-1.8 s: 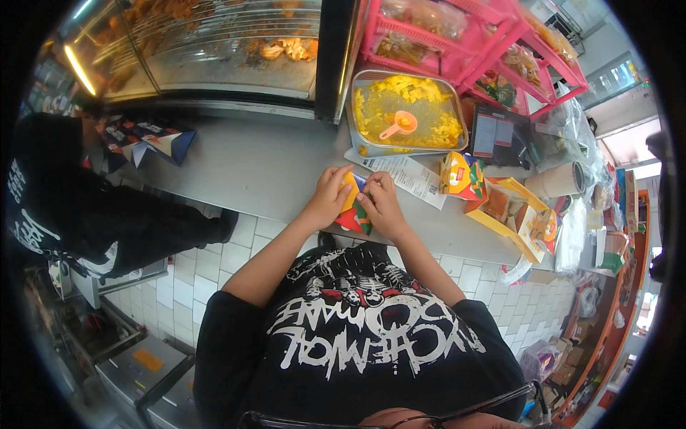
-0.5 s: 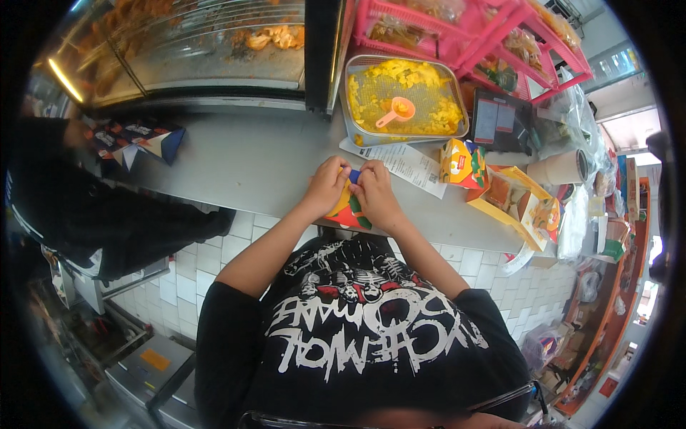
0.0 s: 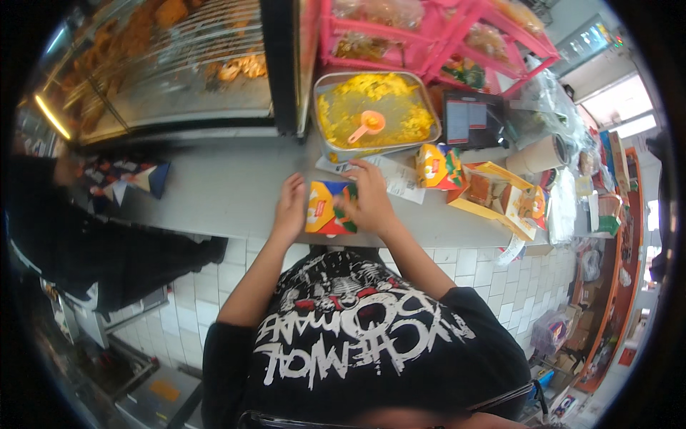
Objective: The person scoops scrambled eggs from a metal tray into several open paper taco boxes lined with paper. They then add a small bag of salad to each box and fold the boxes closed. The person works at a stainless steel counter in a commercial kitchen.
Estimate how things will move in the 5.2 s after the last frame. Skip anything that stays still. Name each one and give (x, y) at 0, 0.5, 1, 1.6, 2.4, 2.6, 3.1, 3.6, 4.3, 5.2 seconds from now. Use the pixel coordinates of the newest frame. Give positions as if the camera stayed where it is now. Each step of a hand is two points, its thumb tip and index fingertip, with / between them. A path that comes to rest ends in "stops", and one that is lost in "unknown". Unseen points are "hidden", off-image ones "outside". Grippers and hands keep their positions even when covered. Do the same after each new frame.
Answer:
colorful closed paper box: (330, 207) (398, 169) hidden hidden hidden hidden hidden hidden hidden (438, 160)
open paper box of rice and chicken, blue side: hidden hidden hidden hidden hidden hidden (69, 311) (74, 307) (83, 327) (209, 239)
open paper box of rice and chicken: hidden hidden hidden hidden (69, 329) (69, 329) (69, 329) (74, 324) (88, 363) (248, 307)
open paper box of chicken: hidden hidden hidden (69, 287) (69, 287) (69, 287) (69, 287) (68, 290) (88, 334) (347, 308)
left hand: (300, 184)/(300, 176) (256, 230)/(247, 222) (273, 329)/(271, 334) outside (94, 370)/(95, 369) (95, 347)/(95, 344) (88, 341)/(84, 337) (85, 317)/(75, 307) (95, 336)/(94, 329) (213, 266)/(192, 226)
right hand: (336, 200)/(347, 171) (400, 204)/(400, 147) (415, 195)/(431, 131) (215, 393)/(195, 390) (78, 341)/(76, 337) (73, 324)/(72, 319) (80, 321)/(67, 303) (76, 304)/(78, 304) (96, 346)/(94, 340) (317, 274)/(327, 266)

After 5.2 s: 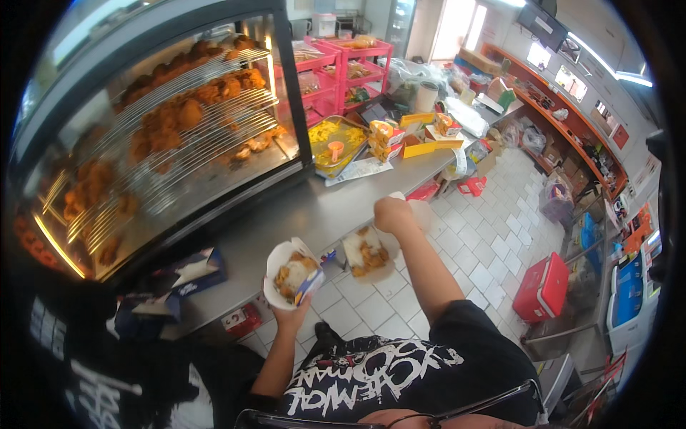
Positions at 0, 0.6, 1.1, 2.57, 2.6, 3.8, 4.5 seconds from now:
open paper box of rice and chicken, blue side: (294, 275) (308, 198) stops
open paper box of rice and chicken: (368, 253) (335, 157) stops
open paper box of chicken: (413, 217) (370, 158) stops
orange plastic scoop: (336, 149) (339, 131) (338, 128) (326, 120) (326, 120) (328, 154) (371, 145)
left hand: (310, 294)/(272, 276) (309, 231)/(280, 218) (347, 166)/(341, 168) (344, 174)/(334, 174) (345, 174)/(334, 174) (341, 175)/(331, 173) (340, 174)/(336, 177)
right hand: (382, 219)/(382, 215) (338, 149)/(335, 146) (344, 142)/(346, 144) (336, 138)/(338, 138) (337, 138)/(338, 138) (329, 160)/(331, 165) (393, 166)/(388, 164)

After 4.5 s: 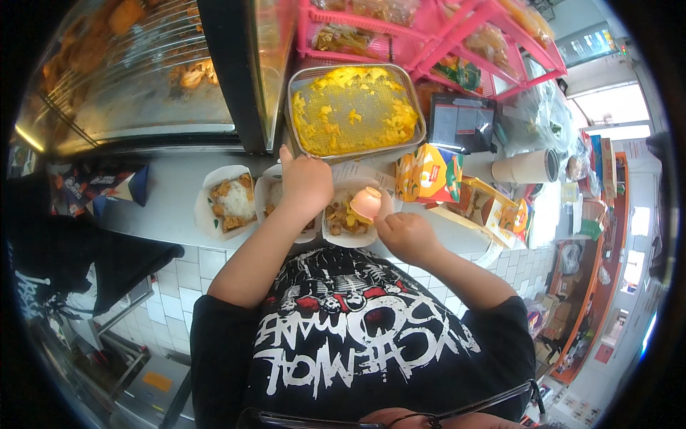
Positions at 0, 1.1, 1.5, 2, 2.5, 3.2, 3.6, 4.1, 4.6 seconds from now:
open paper box of rice and chicken, blue side: (228, 202) (228, 202) (228, 202) (228, 202) (228, 202) (228, 202) (228, 202) (227, 196) (244, 199)
orange plastic scoop: (367, 203) (402, 106) (406, 117) (381, 131) (322, 138) (332, 129) (297, 197) (295, 208) (316, 172)
left hand: (316, 175)/(314, 170) (314, 177)/(311, 163) (317, 176)/(315, 161) (317, 176)/(317, 161) (320, 177)/(317, 160) (268, 182)/(273, 175) (189, 191)/(184, 184) (212, 202)/(213, 186) (197, 201)/(191, 187)
right hand: (385, 232)/(383, 223) (408, 120)/(405, 119) (412, 132)/(413, 131) (385, 140)/(389, 141) (329, 143)/(332, 146) (356, 131)/(352, 139) (322, 228)/(314, 215) (315, 241)/(312, 232) (336, 212)/(332, 201)

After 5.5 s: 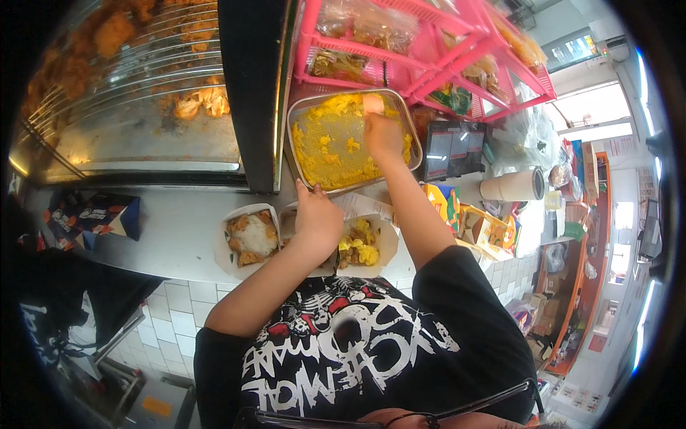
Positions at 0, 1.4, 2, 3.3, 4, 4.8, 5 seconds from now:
orange plastic scoop: (373, 105) (396, 120) (336, 164) (317, 174) (295, 206) (264, 247) (267, 247)
left hand: (338, 213)/(322, 199) (336, 212)/(322, 198) (335, 211)/(317, 192) (332, 214)/(315, 194) (224, 243)/(222, 226) (220, 241)/(230, 222) (218, 242)/(229, 222)
right hand: (369, 120)/(369, 122) (409, 136)/(404, 134) (338, 177)/(340, 178) (338, 165)/(338, 173) (331, 200)/(327, 211) (293, 270)/(279, 259) (291, 270)/(283, 256)

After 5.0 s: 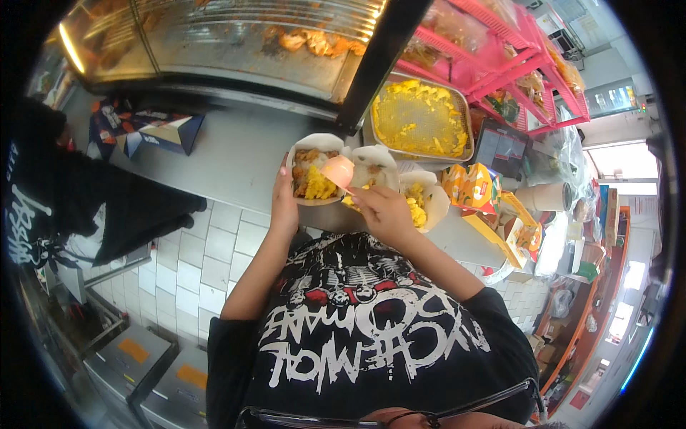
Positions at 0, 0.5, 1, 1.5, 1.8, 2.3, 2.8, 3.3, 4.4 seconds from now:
orange plastic scoop: (338, 172) (426, 85) (436, 92) (443, 95) (387, 107) (388, 138) (394, 149) (383, 190) (398, 215)
metal tray of scrambled eggs: (420, 118) (420, 118) (420, 118) (420, 118) (420, 118) (420, 118) (420, 118) (420, 118) (402, 118)
left hand: (281, 166)/(292, 157) (418, 184)/(414, 154) (418, 187)/(399, 152) (418, 191)/(396, 150) (418, 191)/(395, 151) (418, 193)/(397, 158) (277, 148)/(285, 153) (288, 159)/(287, 159) (367, 123)/(365, 128)
right hand: (355, 200)/(350, 185) (428, 106)/(431, 108) (437, 111)/(436, 112) (443, 113)/(442, 114) (406, 130)/(404, 132) (404, 137)/(401, 141) (423, 160)/(415, 156) (403, 229)/(393, 207) (430, 91)/(431, 99)

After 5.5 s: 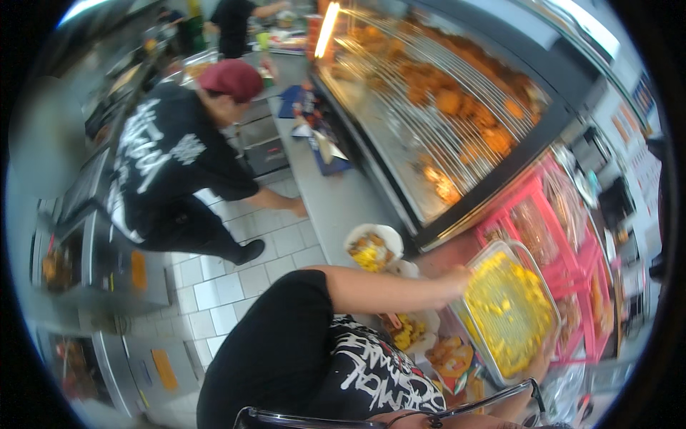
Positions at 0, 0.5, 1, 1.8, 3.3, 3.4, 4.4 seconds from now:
metal tray of scrambled eggs: (508, 311) (364, 296) (107, 243) (76, 131) (148, 58) stops
left hand: (472, 270)/(472, 280) (265, 265)/(292, 262) (85, 293)/(88, 285) (61, 165)/(66, 159) (135, 76)/(138, 74) (138, 74)/(141, 72) (149, 67)/(150, 67)
right hand: (550, 334)/(553, 315) (362, 300)/(349, 281) (140, 202)/(138, 200) (125, 192)/(131, 180) (149, 99)/(154, 100) (149, 94)/(155, 95) (192, 40)/(194, 41)

